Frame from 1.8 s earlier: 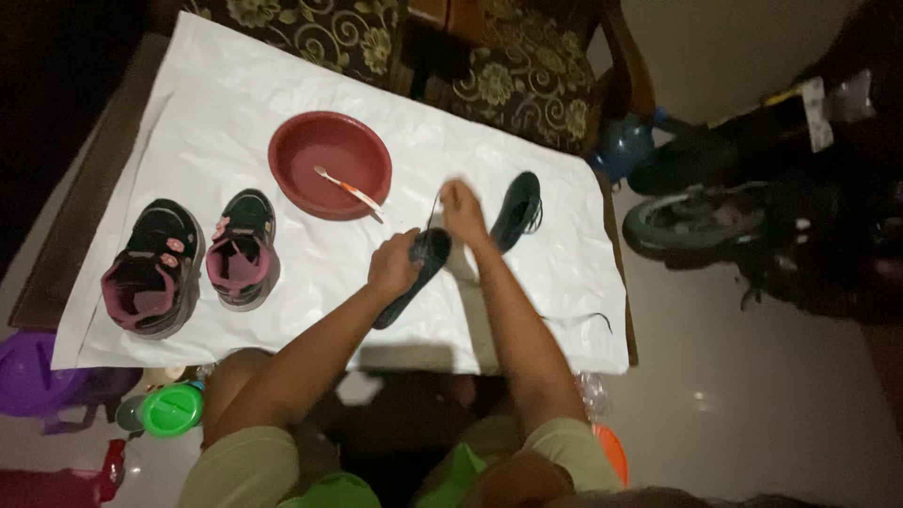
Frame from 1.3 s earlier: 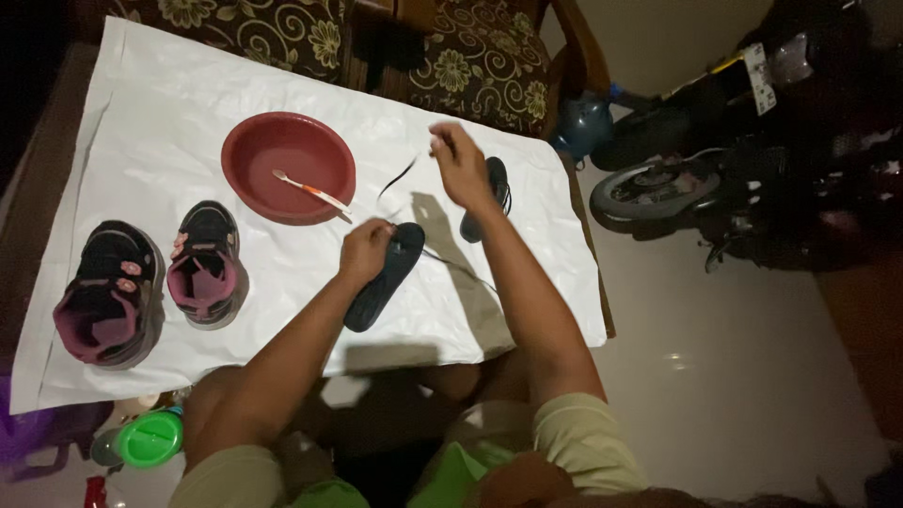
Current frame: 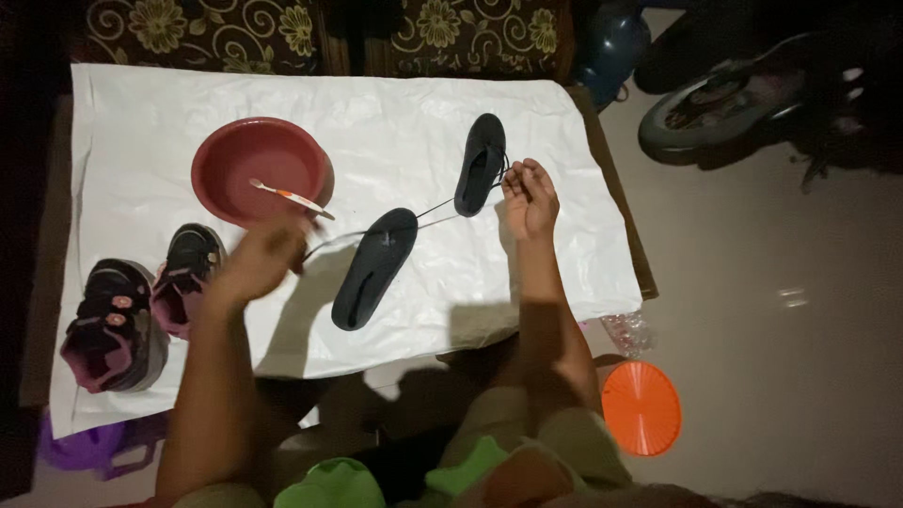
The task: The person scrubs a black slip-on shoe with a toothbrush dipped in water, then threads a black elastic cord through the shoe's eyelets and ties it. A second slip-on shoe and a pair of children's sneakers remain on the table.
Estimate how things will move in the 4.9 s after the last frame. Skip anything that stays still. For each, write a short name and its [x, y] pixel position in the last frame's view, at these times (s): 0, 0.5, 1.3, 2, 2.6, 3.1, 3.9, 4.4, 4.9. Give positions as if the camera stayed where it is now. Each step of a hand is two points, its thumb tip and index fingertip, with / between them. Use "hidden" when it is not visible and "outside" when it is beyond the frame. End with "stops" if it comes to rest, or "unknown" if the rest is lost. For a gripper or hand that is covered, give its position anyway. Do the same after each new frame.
black shoelace: [398, 229] [421, 221] [370, 214] [345, 249] [316, 232] [315, 229] [312, 234] [314, 227] [325, 237]
left hand: [305, 228]/[316, 237] [390, 279]/[380, 250] [391, 211]/[384, 176] [319, 145]/[324, 148] [388, 262]/[367, 219] [365, 245]/[362, 246] [375, 250]/[363, 247] [378, 250]/[366, 247] [378, 256]/[372, 249]
right hand: [527, 174]/[526, 164] [511, 163]/[510, 159] [391, 208]/[387, 202] [380, 268]/[381, 248] [368, 276]/[389, 240] [380, 250]/[399, 232] [388, 243]/[396, 227] [390, 242]/[399, 228] [397, 244]/[409, 233]

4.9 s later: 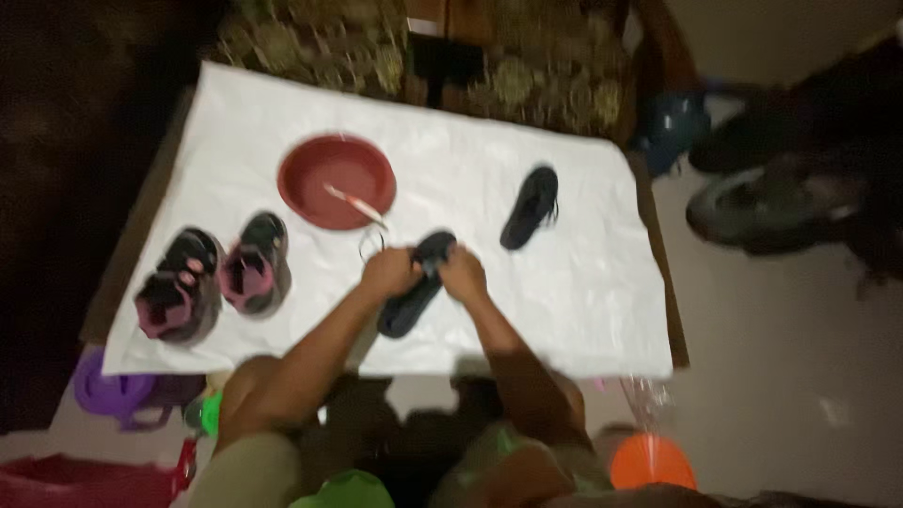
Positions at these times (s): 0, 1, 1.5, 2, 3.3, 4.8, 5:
left hand: [418, 267]/[413, 261] [422, 272]/[419, 256] [428, 246]/[429, 237] [428, 264]/[430, 259] [423, 258]/[428, 255] [426, 258]/[427, 258] [428, 265]/[425, 258]

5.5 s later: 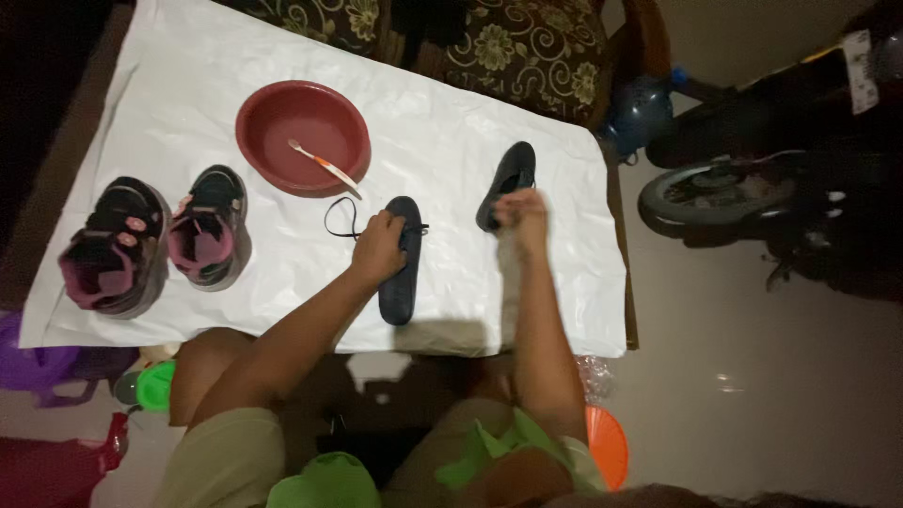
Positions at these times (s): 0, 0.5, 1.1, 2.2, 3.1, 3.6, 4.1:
black shoelace: [420, 227] [432, 222] [422, 231] [415, 228] [425, 219] [428, 178] [441, 168]
left hand: [402, 255]/[403, 220] [411, 261]/[407, 216] [363, 248]/[381, 222] [380, 196]/[384, 200] [417, 201]/[423, 193] [429, 131]/[427, 128] [446, 96]/[445, 95]
right hand: [519, 198]/[518, 195] [491, 194]/[486, 198] [472, 206]/[470, 197] [402, 257]/[401, 248] [429, 208]/[424, 211] [400, 270]/[410, 253] [394, 285]/[393, 244]

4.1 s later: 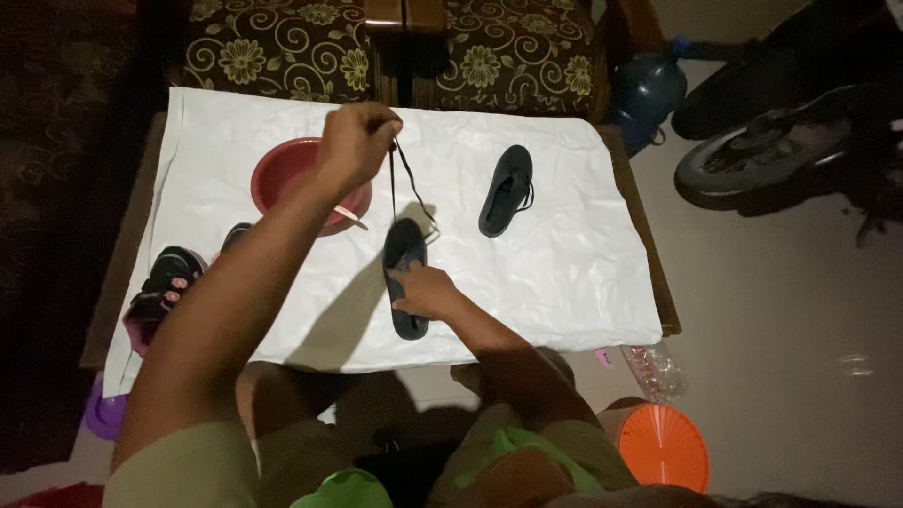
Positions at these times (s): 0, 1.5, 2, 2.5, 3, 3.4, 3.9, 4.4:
black shoelace: [408, 190] [432, 228] [443, 239] [443, 249] [435, 248] [420, 238] [361, 248] [363, 247]
left hand: [397, 125]/[398, 124] [428, 180]/[431, 177] [441, 183]/[445, 179] [423, 189]/[429, 188] [447, 222]/[436, 232] [333, 176]/[341, 175] [398, 275]/[380, 231] [399, 281]/[378, 239]
right hand: [397, 309]/[392, 270] [445, 237]/[461, 225] [446, 206]/[441, 202] [469, 201]/[464, 200] [472, 194]/[466, 192] [486, 196]/[483, 196] [400, 280]/[415, 265] [406, 279]/[416, 266]

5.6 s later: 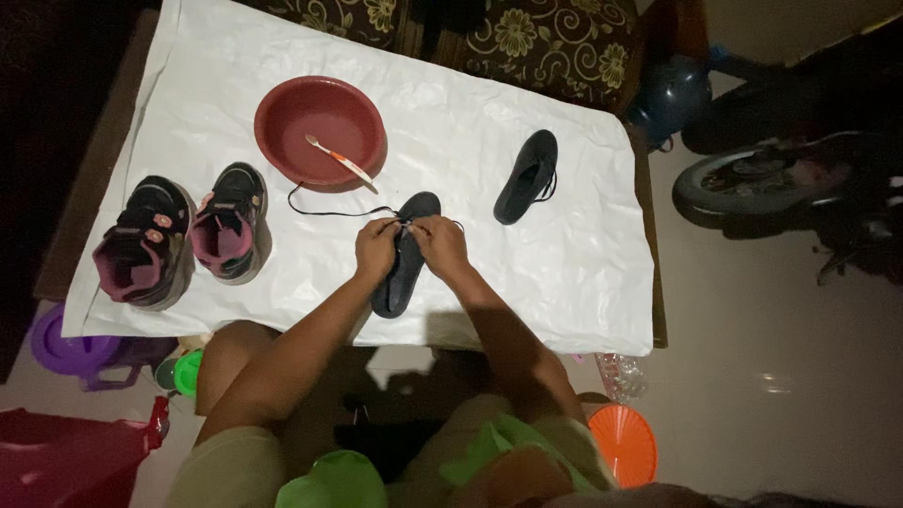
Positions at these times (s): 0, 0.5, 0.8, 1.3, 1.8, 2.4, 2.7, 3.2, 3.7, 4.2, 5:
black shoelace: [388, 212] [389, 212] [389, 212] [390, 211] [390, 210] [368, 217] [390, 218] [384, 213] [351, 214] [385, 218] [373, 227]
left hand: [396, 224]/[398, 221] [396, 225]/[400, 223] [397, 225]/[398, 221] [398, 225]/[400, 221] [406, 226]/[405, 223] [398, 218]/[398, 218] [335, 182]/[335, 183] [325, 224]/[323, 216] [399, 214]/[390, 217] [381, 190]/[379, 171] [423, 226]/[430, 224]
right hand: [411, 230]/[413, 226] [417, 227]/[418, 225] [417, 227]/[417, 224] [415, 230]/[416, 227] [416, 228]/[418, 224] [417, 229]/[427, 226] [402, 246]/[422, 240] [403, 248]/[422, 239] [399, 276]/[420, 230] [407, 271]/[421, 232] [399, 262]/[426, 229]

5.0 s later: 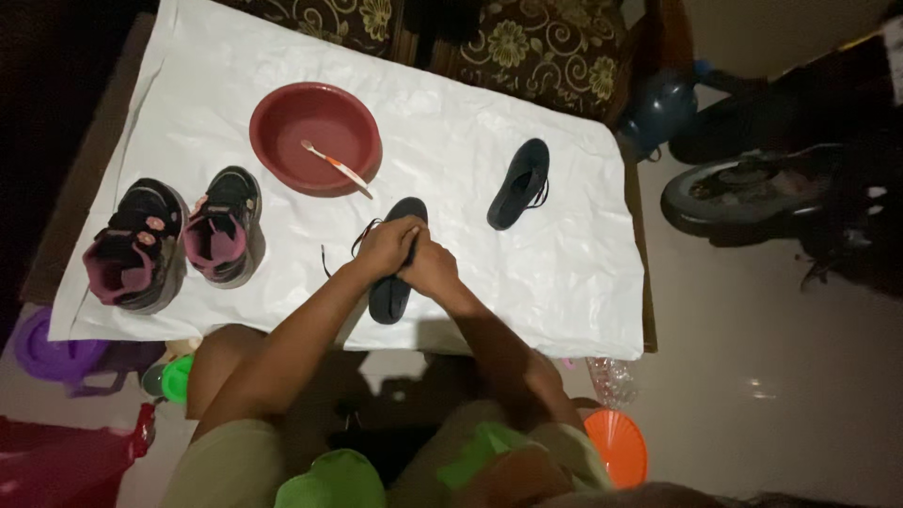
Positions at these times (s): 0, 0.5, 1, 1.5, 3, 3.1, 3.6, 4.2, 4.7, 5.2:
black shoelace: [367, 230] [364, 233] [362, 234] [354, 249] [361, 231] [361, 231] [402, 232] [359, 235] stops
left hand: [417, 230]/[423, 228] [405, 225]/[410, 223] [402, 224]/[404, 216] [403, 228]/[404, 224] [410, 233]/[410, 232] [410, 232]/[409, 232] [391, 221]/[395, 222] [407, 232]/[407, 231] stops
right hand: [391, 265]/[419, 233] [412, 256]/[423, 241] [418, 237]/[419, 232] stops

